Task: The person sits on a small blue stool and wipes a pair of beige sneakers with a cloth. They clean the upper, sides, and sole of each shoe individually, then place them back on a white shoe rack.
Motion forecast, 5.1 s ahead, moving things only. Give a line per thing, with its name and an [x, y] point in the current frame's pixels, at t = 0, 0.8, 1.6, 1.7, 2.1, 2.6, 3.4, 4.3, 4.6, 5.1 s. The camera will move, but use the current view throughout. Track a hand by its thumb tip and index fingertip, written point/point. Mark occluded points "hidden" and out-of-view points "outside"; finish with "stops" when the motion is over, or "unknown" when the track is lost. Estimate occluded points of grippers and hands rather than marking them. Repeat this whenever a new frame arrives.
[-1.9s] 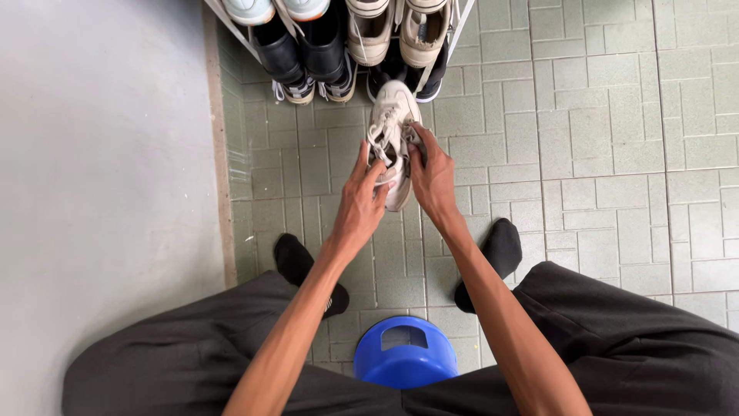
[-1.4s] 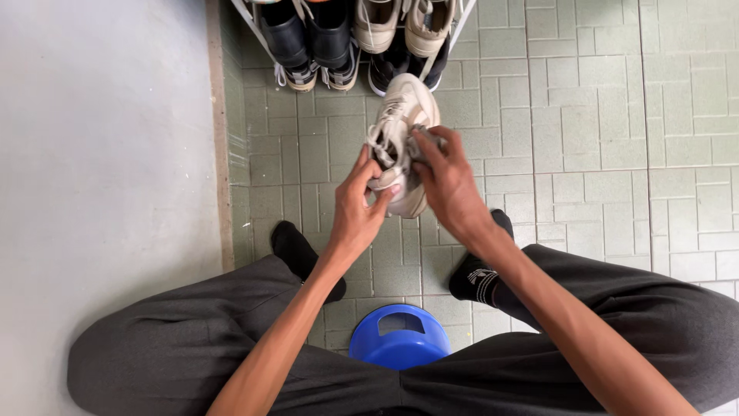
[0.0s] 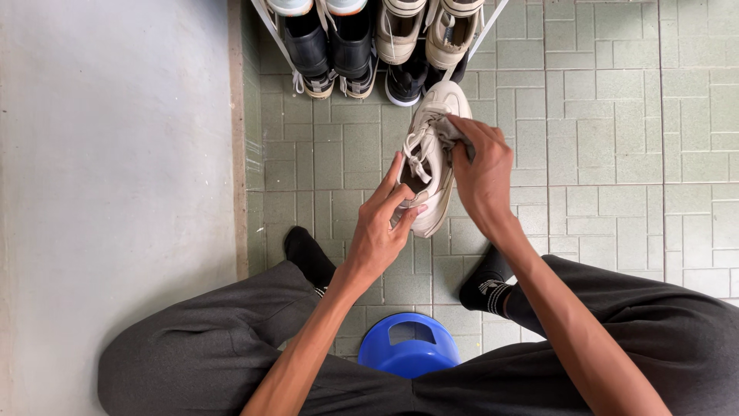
beige sneaker: [432, 159] [424, 158] [434, 166] [435, 170] [429, 160] [433, 165] [432, 177] [432, 169] [431, 173] [433, 192]
grey cloth: [455, 134] [436, 165] [460, 147] [463, 148] [451, 161] [457, 164] [462, 159] [464, 153] [463, 153] [453, 180]
left hand: [421, 208]/[410, 205] [412, 204]/[404, 199] [421, 212]/[413, 207] [423, 214]/[414, 209] [417, 207]/[410, 202] [422, 212]/[415, 206] [421, 215]/[412, 213] [416, 210]/[403, 207] [413, 210]/[399, 207] [401, 215]/[390, 210]
right hand: [458, 141]/[449, 114] [439, 177]/[434, 149] [457, 145]/[459, 128] [460, 147]/[458, 130] [451, 166]/[445, 138] [457, 173]/[451, 144] [460, 161]/[453, 135] [456, 169]/[447, 142] [456, 177]/[443, 149] [450, 213]/[438, 144]

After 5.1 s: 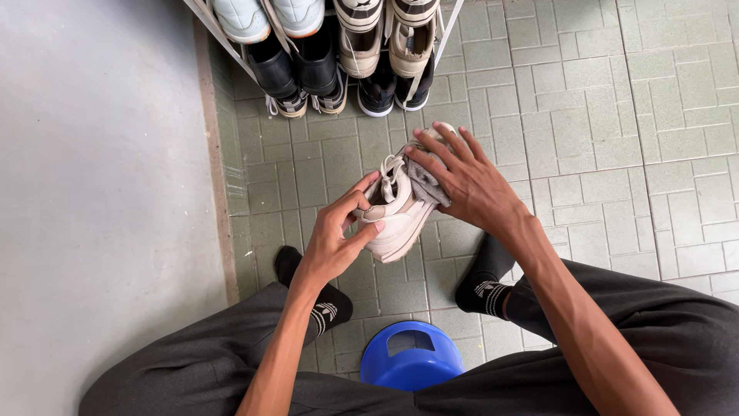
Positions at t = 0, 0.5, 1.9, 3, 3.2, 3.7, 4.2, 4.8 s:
beige sneaker: [408, 196] [392, 178] [399, 188] [378, 166] [377, 166] [376, 162] [385, 166] [403, 179]
grey cloth: [426, 181] [395, 205] [434, 143] [403, 168] [404, 155] [395, 167] [425, 143] [449, 122]
left hand: [377, 223]/[365, 219] [396, 260]/[363, 168] [396, 242]/[366, 172] [392, 224]/[338, 165] [392, 223]/[338, 165] [391, 222]/[336, 163] [387, 228]/[345, 168] [390, 235]/[376, 183]
right hand: [429, 214]/[406, 148] [409, 204]/[385, 184] [434, 156]/[431, 126] [417, 177]/[399, 150] [415, 168]/[399, 139] [421, 170]/[394, 153] [413, 165]/[429, 128] [418, 147]/[452, 110]

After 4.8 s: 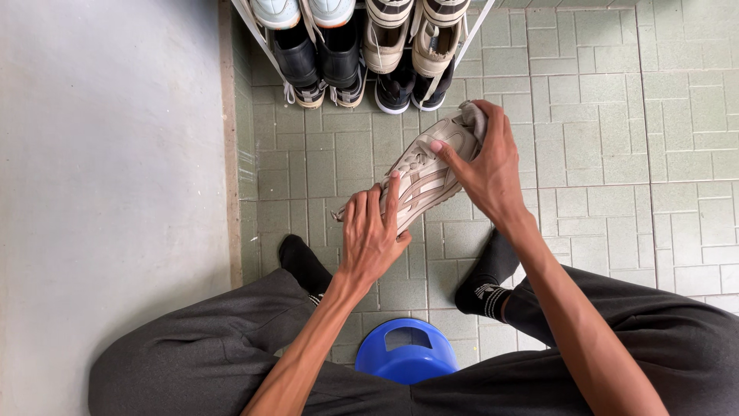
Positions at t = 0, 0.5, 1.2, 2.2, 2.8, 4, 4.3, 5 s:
beige sneaker: [419, 173] [413, 174] [397, 181] [380, 192] [383, 192] [386, 185] [391, 184] [389, 189]
grey cloth: [471, 120] [461, 136] [448, 148] [431, 149] [432, 144] [436, 137] [440, 137] [429, 144]
left hand: [400, 229]/[393, 175] [406, 223]/[389, 179] [413, 206]/[371, 156] [401, 210]/[373, 158] [401, 207]/[374, 157] [405, 204]/[372, 156] [408, 205]/[375, 160] [406, 206]/[378, 161]
right hand: [437, 142]/[474, 109] [441, 146]/[450, 116] [440, 163]/[432, 126] [392, 194]/[386, 164] [403, 188]/[397, 156] [413, 171]/[411, 137] [437, 143]/[437, 114] [429, 150]/[425, 125]

